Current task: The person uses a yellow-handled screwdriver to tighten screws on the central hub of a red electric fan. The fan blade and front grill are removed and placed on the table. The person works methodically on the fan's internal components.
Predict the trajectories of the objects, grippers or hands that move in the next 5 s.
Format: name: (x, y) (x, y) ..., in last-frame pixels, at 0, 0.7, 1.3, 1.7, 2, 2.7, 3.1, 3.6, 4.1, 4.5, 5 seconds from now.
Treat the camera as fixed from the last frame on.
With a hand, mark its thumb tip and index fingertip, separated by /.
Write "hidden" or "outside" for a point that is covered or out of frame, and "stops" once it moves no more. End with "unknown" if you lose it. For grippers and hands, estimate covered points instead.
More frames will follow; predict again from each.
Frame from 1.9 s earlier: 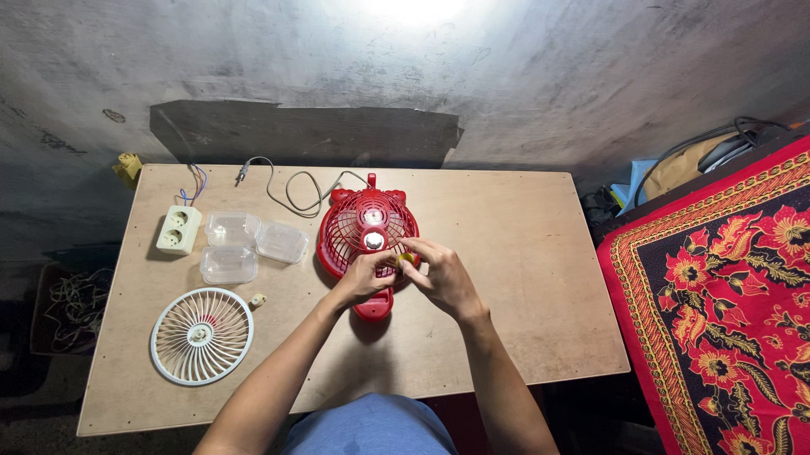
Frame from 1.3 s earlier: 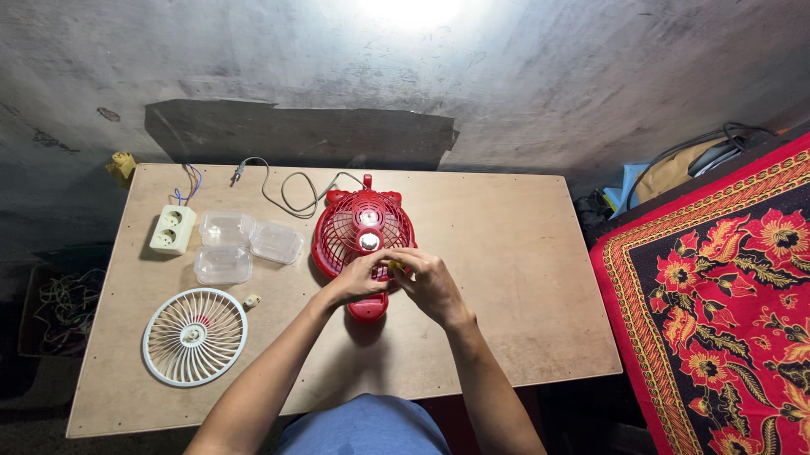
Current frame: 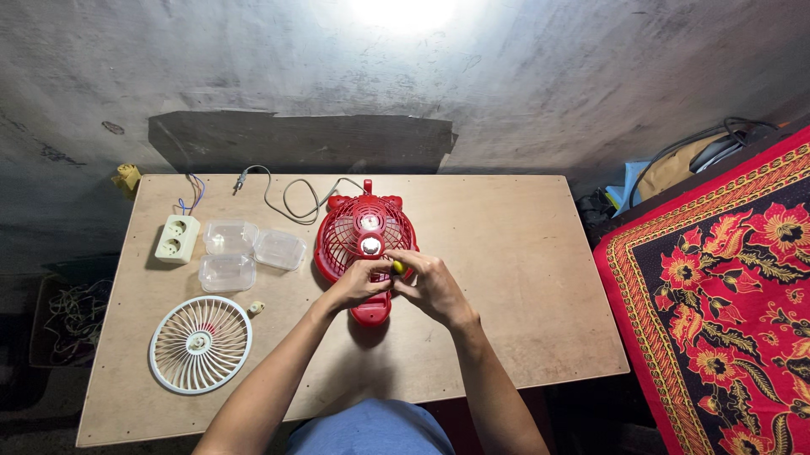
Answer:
left hand: (391, 283)/(400, 269) (393, 290)/(395, 251) (393, 277)/(389, 263) (403, 288)/(399, 252) (393, 283)/(406, 265) (397, 288)/(398, 251) (392, 279)/(399, 266) (394, 281)/(396, 250) (391, 281)/(399, 262) (398, 281)/(394, 250) (392, 281)/(395, 269)
right hand: (392, 284)/(387, 251) (396, 269)/(393, 253) (397, 266)/(408, 242) (396, 270)/(392, 256) (396, 278)/(390, 261) (394, 275)/(392, 256) (392, 270)/(394, 243) (395, 267)/(399, 251) (392, 266)/(396, 237) (392, 264)/(398, 255) (390, 268)/(395, 240)

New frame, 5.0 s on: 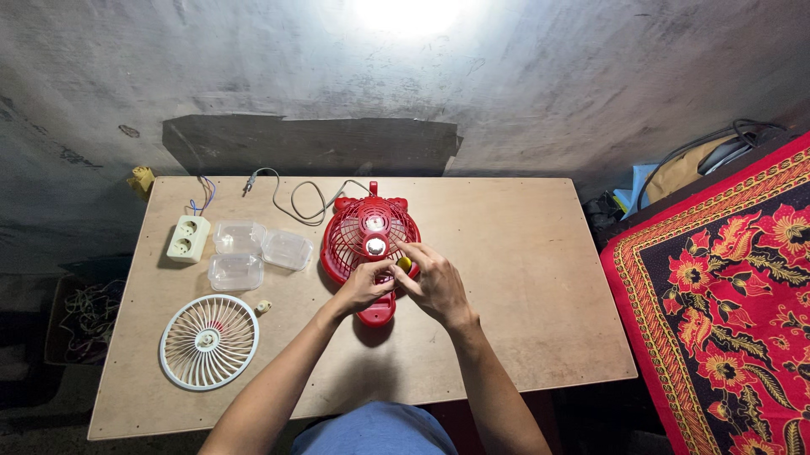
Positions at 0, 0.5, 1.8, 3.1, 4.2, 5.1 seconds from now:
right hand: (393, 269)/(398, 242) (400, 270)/(399, 253) (393, 276)/(393, 247) (393, 273)/(400, 260) stops

